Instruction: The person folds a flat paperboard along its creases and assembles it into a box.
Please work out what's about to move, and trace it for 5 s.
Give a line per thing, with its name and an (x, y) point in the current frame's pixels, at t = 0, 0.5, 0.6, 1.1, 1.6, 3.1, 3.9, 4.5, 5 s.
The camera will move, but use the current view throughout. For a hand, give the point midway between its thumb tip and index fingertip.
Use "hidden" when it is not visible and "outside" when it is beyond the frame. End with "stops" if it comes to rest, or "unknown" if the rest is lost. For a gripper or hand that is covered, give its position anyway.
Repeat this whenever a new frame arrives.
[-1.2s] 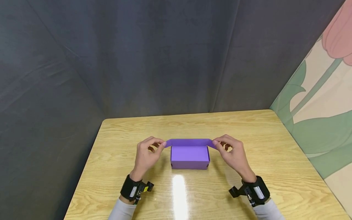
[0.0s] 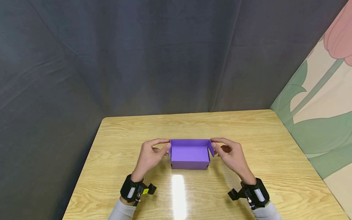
left hand: (174, 144) (175, 143) (175, 142) (176, 144) (176, 146) (177, 149) (176, 154) (176, 148) (176, 149)
right hand: (216, 143) (214, 142) (215, 142) (214, 144) (214, 145) (213, 151) (213, 155) (215, 147) (210, 150)

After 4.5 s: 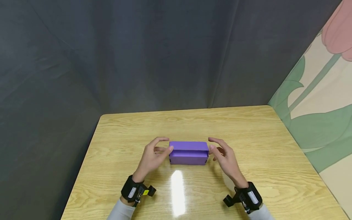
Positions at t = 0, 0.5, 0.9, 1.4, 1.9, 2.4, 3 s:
right hand: (214, 143) (209, 146) (210, 146) (209, 147) stops

